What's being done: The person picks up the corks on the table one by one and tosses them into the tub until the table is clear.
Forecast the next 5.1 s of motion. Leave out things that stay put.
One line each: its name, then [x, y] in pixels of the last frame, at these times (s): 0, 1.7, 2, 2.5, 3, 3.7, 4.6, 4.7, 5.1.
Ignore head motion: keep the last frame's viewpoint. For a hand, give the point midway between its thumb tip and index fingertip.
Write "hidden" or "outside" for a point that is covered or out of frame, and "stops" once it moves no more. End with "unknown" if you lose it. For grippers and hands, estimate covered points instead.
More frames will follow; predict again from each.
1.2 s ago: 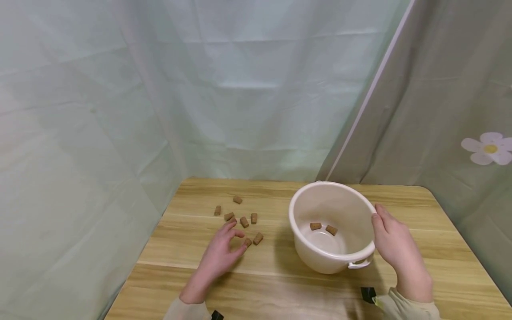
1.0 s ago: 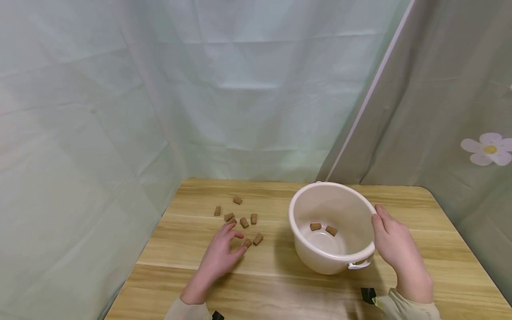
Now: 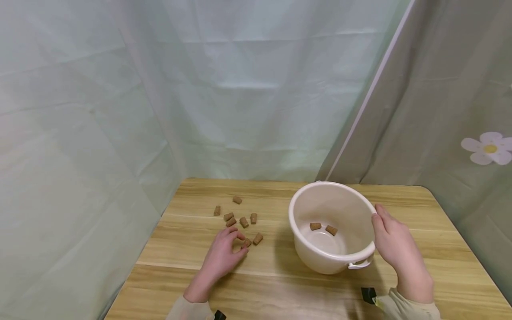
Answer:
brown cork: [246, 243] [247, 243] [247, 243] [246, 242] [247, 241] [249, 239] [250, 235] [251, 234] [256, 231]
left hand: [236, 246] [235, 249] [234, 249] [234, 248] [235, 246] [237, 243] [241, 240] [241, 239] [245, 236]

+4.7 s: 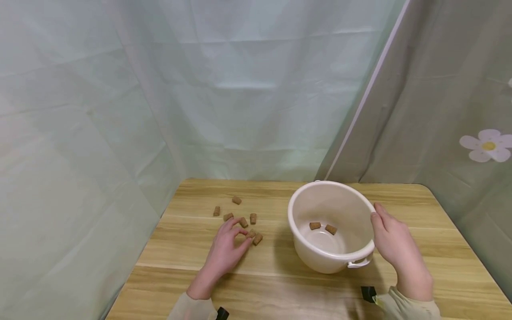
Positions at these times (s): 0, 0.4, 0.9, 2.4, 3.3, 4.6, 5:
brown cork: [250, 235] [255, 231] [260, 227] [274, 216] [287, 213] [303, 219] [308, 220]
left hand: [241, 240] [245, 236] [249, 233] [264, 222] [277, 219] [294, 224] [299, 224]

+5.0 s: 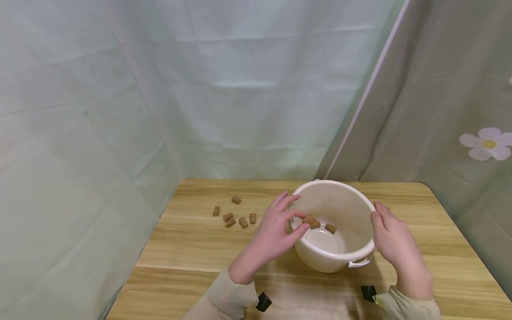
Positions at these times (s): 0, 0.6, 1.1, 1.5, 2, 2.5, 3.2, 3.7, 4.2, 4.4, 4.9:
brown cork: [308, 220] [313, 217] [312, 242] stops
left hand: [299, 224] [304, 221] [304, 216] [300, 218] [285, 221] [275, 220] [242, 225] [218, 224] [205, 220] [203, 217] [204, 212]

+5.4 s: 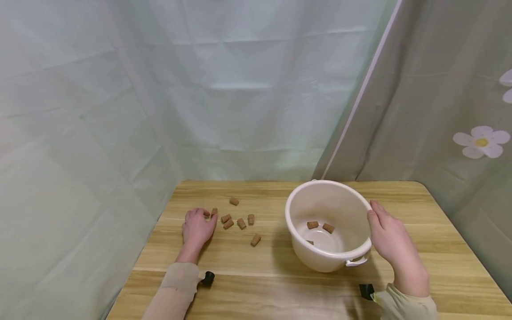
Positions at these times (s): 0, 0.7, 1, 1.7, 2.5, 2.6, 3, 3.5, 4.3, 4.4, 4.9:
brown cork: [214, 212] [214, 212] [214, 212] [214, 213] [211, 212] [211, 212] [210, 211] [210, 209] [216, 204] [217, 204] [223, 204]
left hand: [203, 217] [204, 216] [204, 216] [203, 216] [200, 217] [200, 217] [199, 216] [199, 215] [205, 209] [206, 209] [213, 209]

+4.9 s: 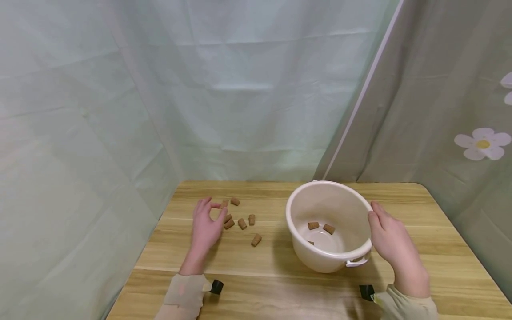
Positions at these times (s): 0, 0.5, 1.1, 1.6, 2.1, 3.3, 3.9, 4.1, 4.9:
brown cork: [224, 204] [231, 203] [232, 203] [238, 204] [242, 205] [271, 206] [298, 212] [304, 213] [321, 229]
left hand: [214, 209] [221, 209] [223, 209] [228, 210] [232, 211] [261, 212] [287, 219] [292, 219] [291, 215]

